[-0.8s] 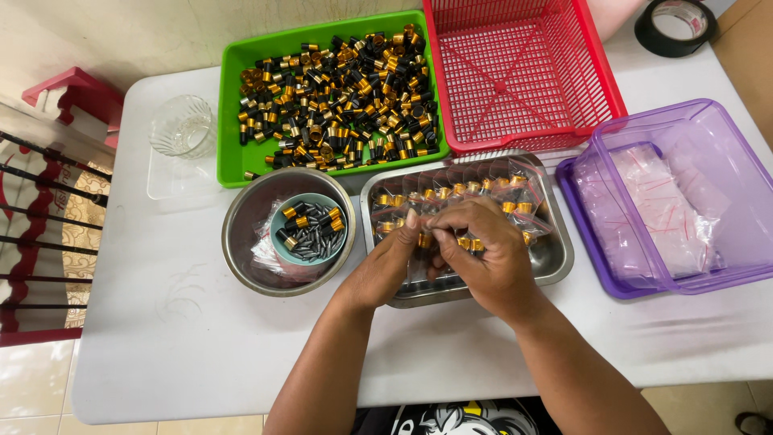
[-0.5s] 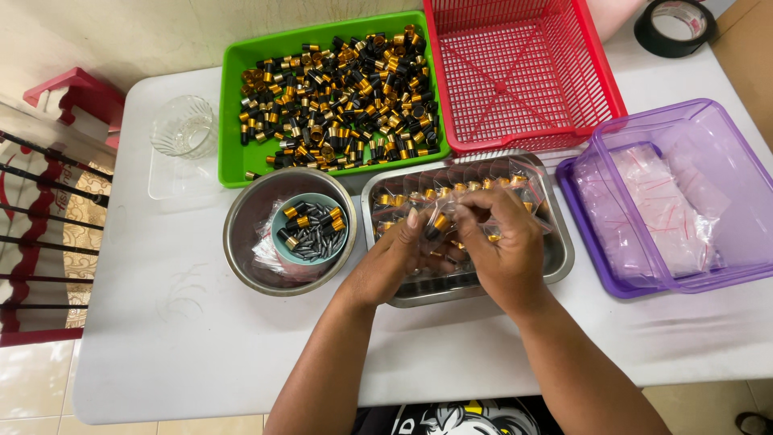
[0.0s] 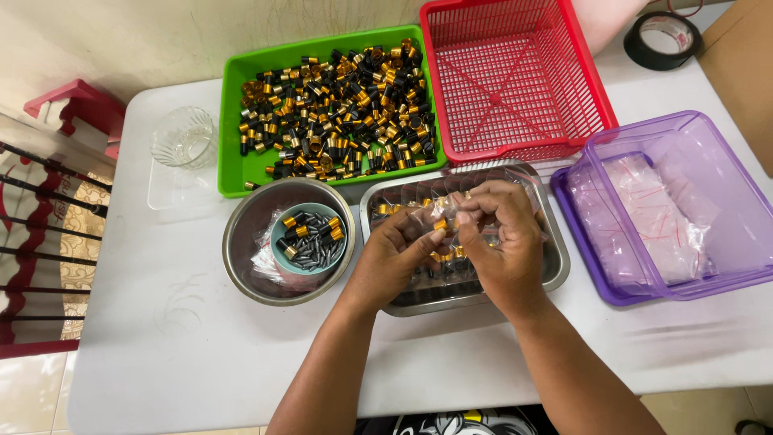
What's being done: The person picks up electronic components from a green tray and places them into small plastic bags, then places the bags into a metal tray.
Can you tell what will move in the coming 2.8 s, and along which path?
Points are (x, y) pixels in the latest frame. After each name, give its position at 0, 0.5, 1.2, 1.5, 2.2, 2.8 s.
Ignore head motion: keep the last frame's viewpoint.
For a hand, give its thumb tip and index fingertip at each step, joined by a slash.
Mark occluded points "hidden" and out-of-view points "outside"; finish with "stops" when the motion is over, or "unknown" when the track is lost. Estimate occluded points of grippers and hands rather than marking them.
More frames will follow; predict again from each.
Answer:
left hand: (443, 231)/(443, 216) (435, 229)/(433, 215) (423, 223)/(421, 210) (418, 217)/(416, 212) (419, 217)/(419, 220) (428, 220)/(425, 221)
right hand: (462, 209)/(463, 207) (446, 219)/(438, 220) (462, 211)/(448, 211) (462, 209)/(444, 209) (467, 205)/(451, 206) (441, 228)/(440, 213)

